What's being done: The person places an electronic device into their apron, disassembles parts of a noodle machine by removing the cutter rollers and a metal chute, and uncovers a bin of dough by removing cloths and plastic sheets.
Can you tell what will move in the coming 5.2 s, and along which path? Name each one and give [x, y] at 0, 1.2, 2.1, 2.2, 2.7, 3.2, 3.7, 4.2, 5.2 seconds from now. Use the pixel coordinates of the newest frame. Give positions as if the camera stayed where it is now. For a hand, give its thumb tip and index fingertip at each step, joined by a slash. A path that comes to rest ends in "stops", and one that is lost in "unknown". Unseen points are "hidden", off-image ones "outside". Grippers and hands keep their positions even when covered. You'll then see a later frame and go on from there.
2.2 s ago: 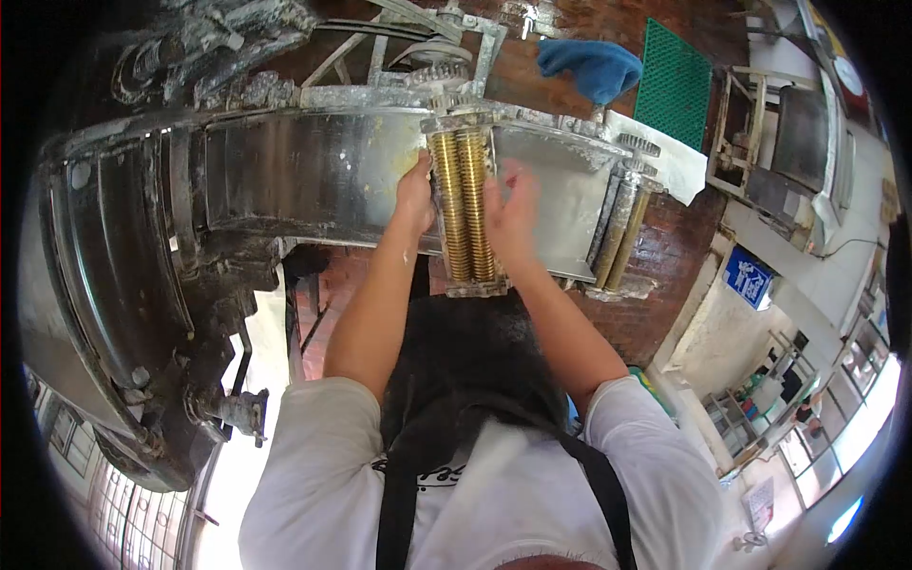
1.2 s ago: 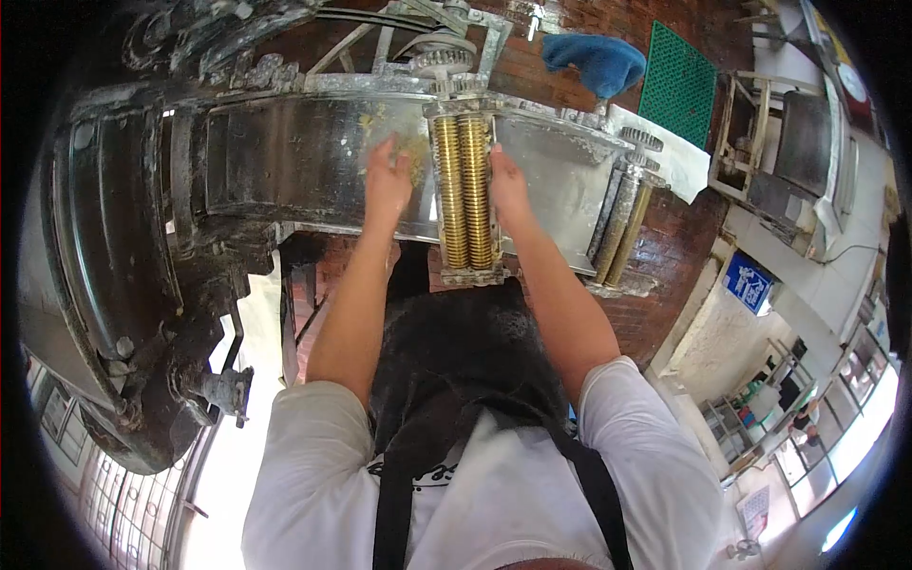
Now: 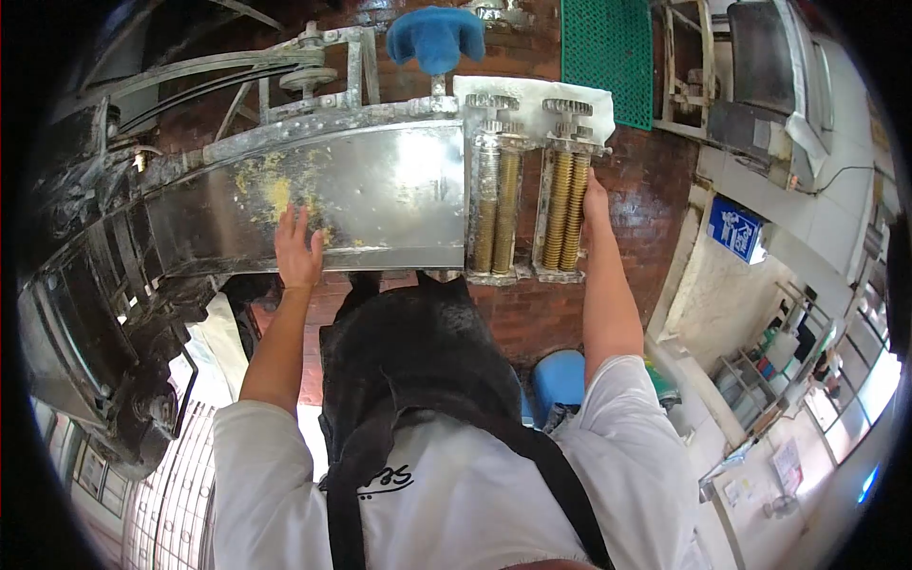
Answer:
brass cutter roller assembly: [564, 207] [562, 141] [562, 141] [562, 141] [562, 141] [562, 141] [562, 141] [562, 141] hidden
long steel chute: [328, 197] [388, 249] [361, 296] [332, 303] [277, 257] [267, 237] [273, 233] [241, 244] [241, 244]
grey metal adjustment knob: hidden hidden hidden hidden hidden [131, 92] [131, 92] [131, 92] [121, 123]
left hand: [318, 231]/[302, 206] [327, 288]/[329, 273] [330, 316]/[329, 306] [313, 314]/[313, 301] [254, 222]/[255, 206] [277, 262]/[274, 246] [235, 267]/[237, 262] [205, 353]/[210, 331] [176, 410]/[159, 380]
right hand: [593, 170]/[583, 177] [496, 298]/[455, 233] [444, 458]/[398, 381] [408, 495]/[340, 424] [393, 414]/[337, 404] [424, 314]/[344, 269] [343, 152]/[325, 144] [171, 190]/[148, 166] [89, 161]/[104, 156]

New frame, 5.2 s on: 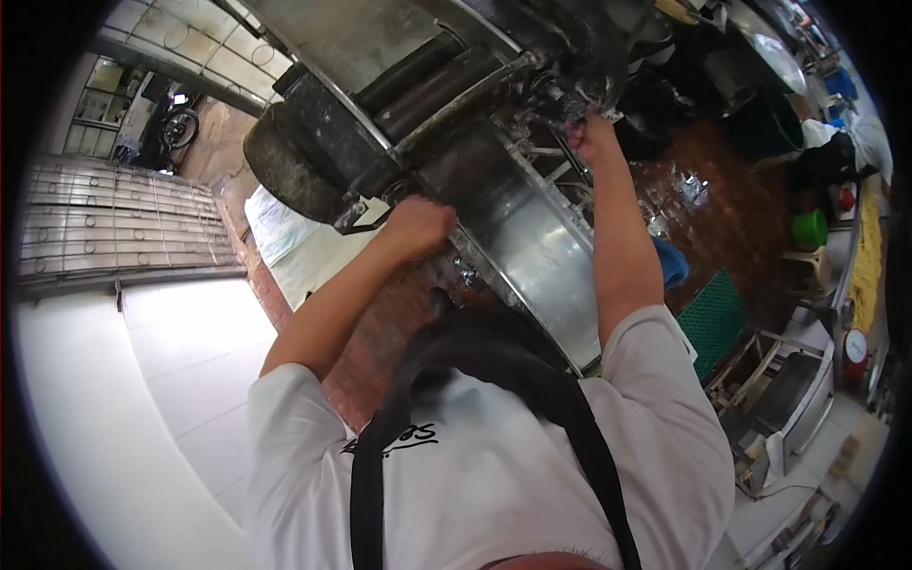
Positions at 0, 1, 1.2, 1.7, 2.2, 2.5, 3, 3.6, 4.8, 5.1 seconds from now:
left hand: [427, 238]/[448, 213] [423, 239]/[460, 211] [421, 241]/[444, 215] [430, 243]/[444, 223] [424, 241]/[442, 210] [411, 247]/[431, 215] [438, 227]/[436, 217] [423, 233]/[447, 211] [431, 213]/[433, 219] [429, 236]/[424, 220]
right hand: [582, 109]/[573, 113] [578, 106]/[584, 100] [579, 114]/[588, 110] [576, 116]/[590, 105] [573, 118]/[583, 103] [571, 121]/[576, 98] [579, 105]/[584, 103] [595, 104]/[577, 116] [570, 115]/[561, 123] [561, 118]/[580, 111]

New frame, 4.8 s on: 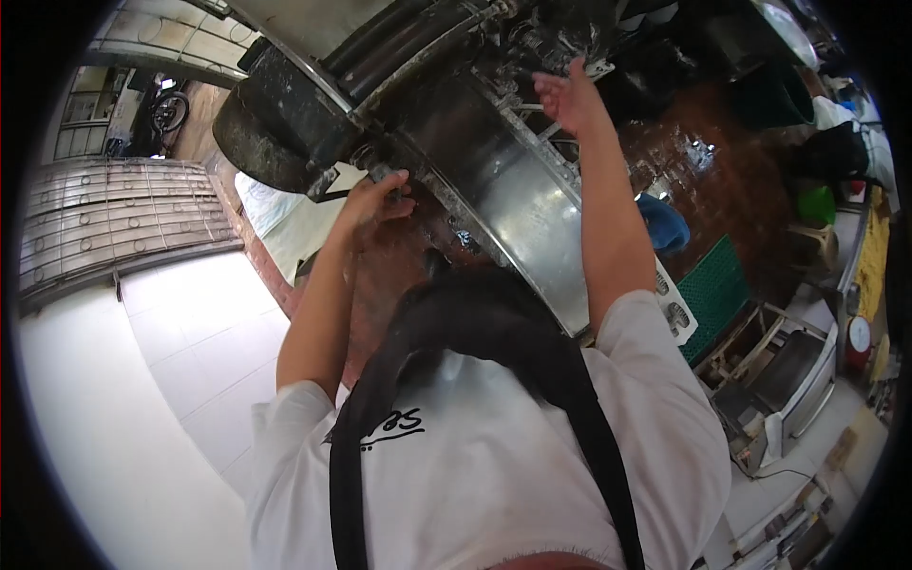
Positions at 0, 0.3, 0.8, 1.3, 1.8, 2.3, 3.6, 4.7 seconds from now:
left hand: [399, 175]/[404, 180] [399, 198]/[396, 182] [400, 197]/[402, 195] [397, 191]/[398, 189] [405, 198]/[398, 198] [410, 203]/[414, 187] [407, 208]/[399, 204] [390, 185]/[405, 185]
right hand: [552, 66]/[543, 75] [543, 69]/[565, 62] [548, 61]/[550, 68] [562, 52]/[540, 72] [547, 77]/[568, 70] [551, 70]/[561, 63] [547, 66]/[557, 71] [559, 70]/[558, 44]

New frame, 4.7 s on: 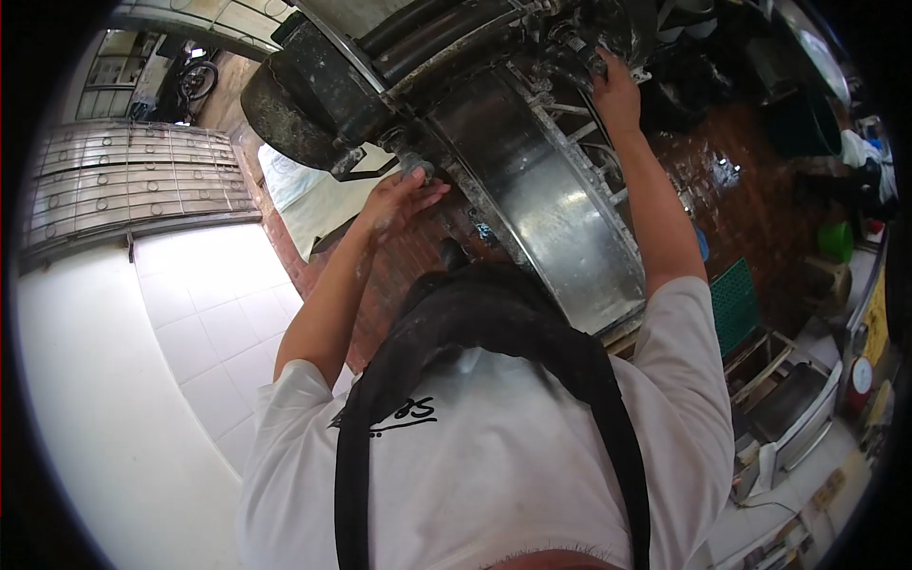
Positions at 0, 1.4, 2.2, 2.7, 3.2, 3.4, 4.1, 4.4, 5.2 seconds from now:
white cloth with blue print: [285, 177] [285, 177] [285, 177] [255, 133] [170, 167] [163, 205] [167, 263] [169, 271] [215, 253]
left hand: [417, 170]/[431, 172] [412, 35]/[415, 35] [294, 206]/[302, 207] [289, 170]/[295, 171] [174, 146]/[181, 137] [134, 182]/[143, 165] [121, 257]/[129, 229] [137, 251]/[139, 225] [160, 231]/[165, 226]
right hand: [596, 73]/[598, 47] [433, 28]/[435, 27] [231, 153]/[226, 115] [249, 122]/[242, 101] [234, 131]/[226, 114] [223, 154]/[231, 139] [260, 209]/[258, 186] [266, 214]/[257, 207] [256, 224]/[266, 220]

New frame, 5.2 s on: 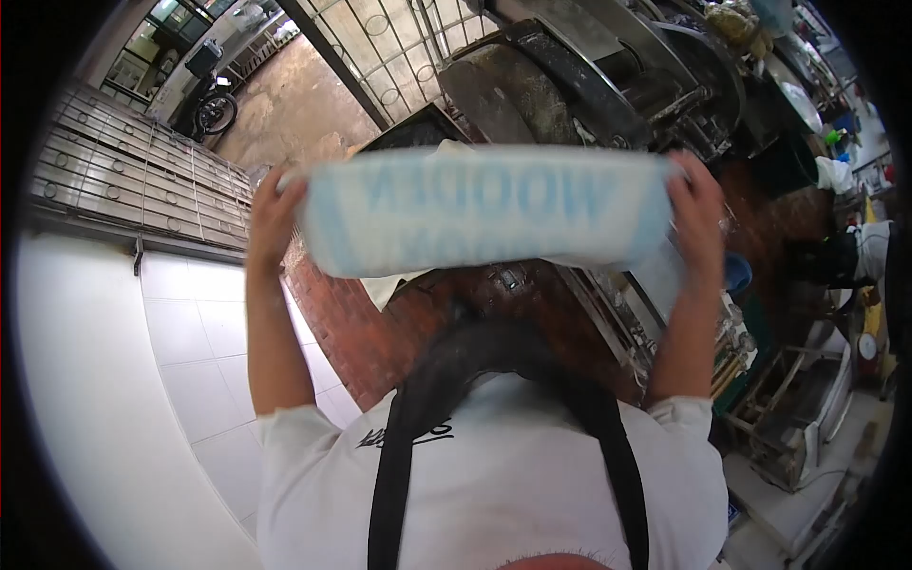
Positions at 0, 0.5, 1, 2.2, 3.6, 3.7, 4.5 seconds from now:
white cloth with blue print: [484, 209] [471, 247] [452, 186] [460, 33] hidden hidden hidden
plain cream cloth: [385, 286] [385, 286] [385, 286] [385, 286] [400, 158] [412, 172] [590, 245]
left hand: [301, 176]/[305, 174] [430, 219]/[442, 201] [441, 185]/[436, 157] [446, 35]/[451, 35] [436, 224]/[432, 215] [460, 241]/[457, 234] [463, 203]/[471, 203]
right hand: [666, 171]/[662, 173] [517, 235]/[509, 198] [502, 210]/[502, 167] [498, 93]/[493, 62] [451, 217]/[446, 225] [459, 200]/[451, 205] [643, 254]/[660, 232]

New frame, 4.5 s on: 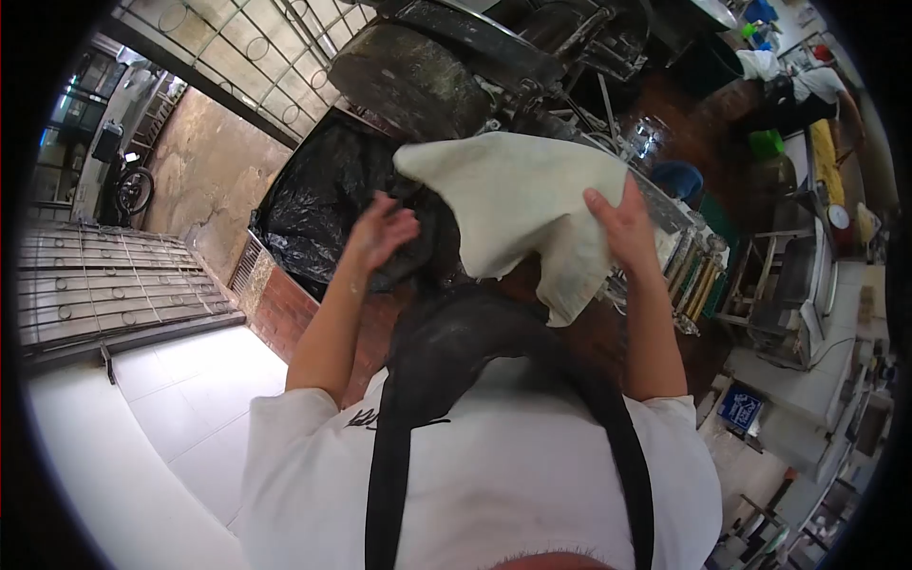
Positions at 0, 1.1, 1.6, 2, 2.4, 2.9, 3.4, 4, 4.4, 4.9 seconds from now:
plain cream cloth: [524, 207] [492, 211] [432, 210] [414, 164] [411, 221] [377, 189] [349, 237] [345, 28] [384, 43] [384, 43]
left hand: [386, 198]/[395, 195] [354, 161]/[360, 144] [261, 201]/[260, 189] [431, 198]/[423, 165] [374, 182]/[376, 161] [345, 162]/[348, 116] [322, 237]/[328, 219] [325, 27]/[329, 25] [368, 139]/[367, 143] [373, 269]/[373, 270]
right hand: [586, 193]/[598, 166] [643, 209]/[649, 179] [638, 212]/[643, 197] [451, 193]/[444, 175] [462, 174]/[462, 168] [443, 244]/[427, 206] [372, 195]/[360, 164] [383, 79]/[382, 31] [388, 77]/[390, 30] [385, 74]/[381, 36]

